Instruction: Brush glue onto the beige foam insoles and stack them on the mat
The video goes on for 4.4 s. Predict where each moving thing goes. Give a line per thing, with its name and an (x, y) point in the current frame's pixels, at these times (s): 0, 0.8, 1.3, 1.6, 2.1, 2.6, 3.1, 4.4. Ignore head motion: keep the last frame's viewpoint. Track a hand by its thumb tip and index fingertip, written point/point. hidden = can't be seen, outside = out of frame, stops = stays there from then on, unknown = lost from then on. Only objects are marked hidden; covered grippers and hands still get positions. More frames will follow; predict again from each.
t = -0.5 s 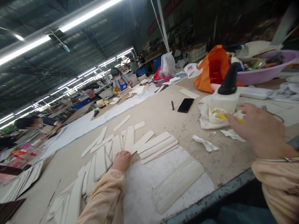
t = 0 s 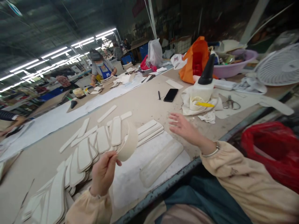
off-white foam insole piece: (129, 141) (161, 160) (160, 162) (161, 162) (161, 163) (158, 166) (160, 163) (160, 160)
left hand: (117, 156)/(118, 155) (144, 173)/(143, 179) (145, 171)/(143, 178) (144, 171)/(143, 178) (145, 171)/(143, 178) (145, 171)/(142, 172) (144, 171)/(141, 173) (127, 145)/(124, 140)
right hand: (171, 127)/(171, 115) (173, 149)/(174, 133) (176, 151)/(172, 135) (179, 148)/(175, 134) (180, 149)/(175, 132) (168, 159)/(166, 142) (174, 155)/(175, 141) (177, 158)/(178, 161)

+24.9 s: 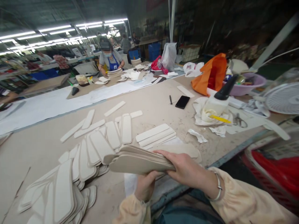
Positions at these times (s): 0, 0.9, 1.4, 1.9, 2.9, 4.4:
thick stack of beige insoles: (140, 162) (172, 138) (174, 134) (177, 128) (174, 154) (178, 156)
left hand: (155, 169)/(149, 152) (162, 142)/(160, 132) (162, 138)/(157, 129) (159, 129)/(152, 121) (163, 151)/(158, 143) (170, 170)/(175, 145)
right hand: (172, 169)/(157, 151) (193, 141)/(186, 127) (189, 141)/(188, 124) (197, 130)/(204, 110) (193, 168)/(184, 141) (188, 158)/(176, 141)

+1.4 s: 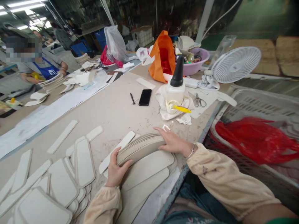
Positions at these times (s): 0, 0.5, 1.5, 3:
thick stack of beige insoles: (141, 147) (132, 153) (146, 174) (151, 176)
left hand: (129, 159)/(120, 149) (108, 165)/(100, 152) (133, 177)/(127, 166) (147, 198)/(145, 163)
right hand: (159, 148)/(153, 129) (155, 148)/(155, 117) (170, 182)/(153, 152) (163, 172)/(144, 158)

